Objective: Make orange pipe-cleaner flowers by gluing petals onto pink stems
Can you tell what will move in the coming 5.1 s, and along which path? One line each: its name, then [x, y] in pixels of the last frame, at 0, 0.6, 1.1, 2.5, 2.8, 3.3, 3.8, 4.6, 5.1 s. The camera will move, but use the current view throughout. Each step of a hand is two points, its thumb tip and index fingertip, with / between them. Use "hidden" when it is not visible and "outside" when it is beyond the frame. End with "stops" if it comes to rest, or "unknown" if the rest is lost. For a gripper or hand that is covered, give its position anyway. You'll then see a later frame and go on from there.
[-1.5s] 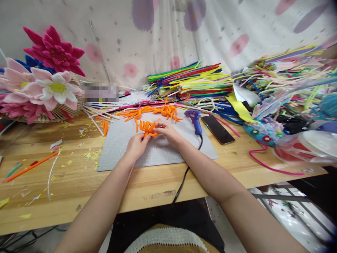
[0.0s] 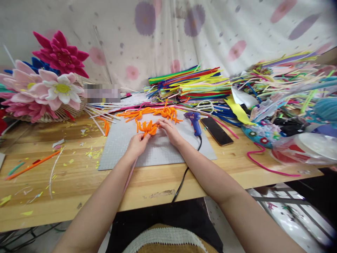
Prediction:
left hand: [150, 134]/[150, 141] [150, 132]/[152, 140] [149, 133]/[148, 138] [148, 132]/[148, 139] [150, 132]/[150, 134] [150, 135]/[151, 135] [153, 132]/[154, 136] [149, 131]/[150, 138] [147, 132]/[147, 133]
right hand: [159, 122]/[157, 124] [152, 127]/[153, 126] [152, 126]/[154, 129] [152, 128]/[155, 128] [152, 130]/[152, 130] [150, 129]/[150, 123] [150, 129]/[151, 117] [152, 127]/[154, 118] [148, 132]/[151, 127]

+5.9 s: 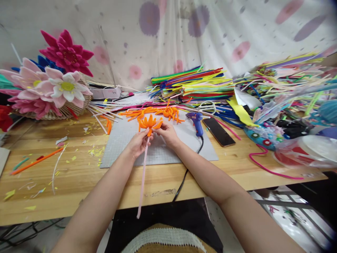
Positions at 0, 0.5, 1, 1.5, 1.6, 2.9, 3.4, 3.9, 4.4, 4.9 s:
orange pipe-cleaner flower with pink stem: [150, 126] [150, 127] [150, 126] [149, 127] [149, 127] [150, 125] [153, 121] [142, 122] [145, 124] [136, 120]
left hand: [149, 128]/[152, 131] [150, 130]/[153, 132] [148, 130]/[152, 131] [154, 134]/[153, 137] [153, 134]/[153, 137] [154, 130]/[154, 136] [152, 125]/[151, 128] [140, 126]/[137, 133] [143, 131]/[141, 135] [135, 121]/[139, 122]
right hand: [152, 128]/[154, 129] [151, 131]/[153, 130] [154, 131]/[153, 120] [152, 130]/[156, 130] [152, 130]/[156, 130] [152, 127]/[152, 127] [167, 120]/[166, 118] [162, 129]/[162, 125] [160, 128]/[160, 122] [160, 127]/[160, 126]

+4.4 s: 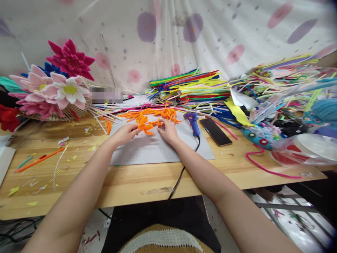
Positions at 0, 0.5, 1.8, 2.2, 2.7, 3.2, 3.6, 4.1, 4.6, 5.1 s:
orange pipe-cleaner flower with pink stem: [143, 124] [134, 121] [135, 123] [140, 120] [143, 124] [142, 127] [142, 128] [142, 128] [143, 127] [144, 126]
left hand: [140, 131]/[138, 135] [133, 121]/[137, 123] [137, 126]/[140, 128] [146, 125]/[148, 126] [145, 129]/[134, 120] [147, 133]/[139, 120] [145, 134]/[138, 121] [143, 134]/[138, 121] [144, 132]/[138, 122] [143, 130]/[135, 119]
right hand: [158, 128]/[158, 123] [158, 128]/[158, 127] [159, 126]/[158, 127] [143, 128]/[147, 133] [147, 131]/[150, 134] [144, 132]/[148, 138] [144, 134]/[148, 140] [143, 132]/[144, 139] [144, 133]/[146, 138] [146, 127]/[146, 135]

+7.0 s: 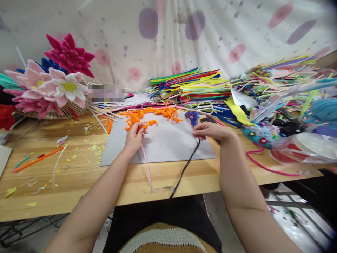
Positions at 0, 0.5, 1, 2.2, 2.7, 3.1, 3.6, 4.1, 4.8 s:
blue hot glue gun: [194, 119] [195, 119] [175, 124] [171, 125] [171, 125] [172, 123] stops
right hand: [191, 134]/[196, 138] [189, 120]/[192, 122] [171, 127]/[173, 134] [166, 129]/[171, 134] [166, 129]/[171, 135] [167, 127]/[172, 134] stops

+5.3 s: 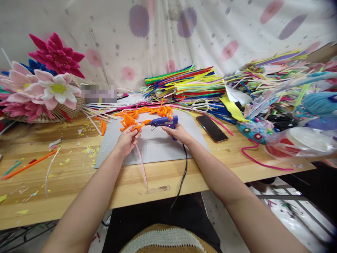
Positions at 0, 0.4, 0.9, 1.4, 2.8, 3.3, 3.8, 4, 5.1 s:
blue hot glue gun: [167, 122] [167, 122] [167, 123] [166, 123] [168, 122] [168, 121] [200, 110] [192, 114] [190, 117]
orange pipe-cleaner petal: [137, 127] [137, 127] [138, 128] [138, 128] [137, 128] [137, 128] [124, 128] [119, 126] [110, 123]
left hand: [139, 131]/[139, 127] [139, 131]/[139, 127] [140, 131]/[139, 128] [140, 131]/[139, 128] [140, 131]/[138, 127] [140, 131]/[139, 127] [127, 123]/[126, 121] [120, 119]/[119, 118] [109, 118]/[107, 120]
right hand: [161, 127]/[168, 132] [161, 127]/[169, 131] [161, 127]/[168, 132] [160, 128]/[167, 132] [162, 127]/[169, 130] [162, 126]/[169, 130] [192, 110]/[192, 115] [186, 116]/[191, 118] [128, 127]/[128, 131]

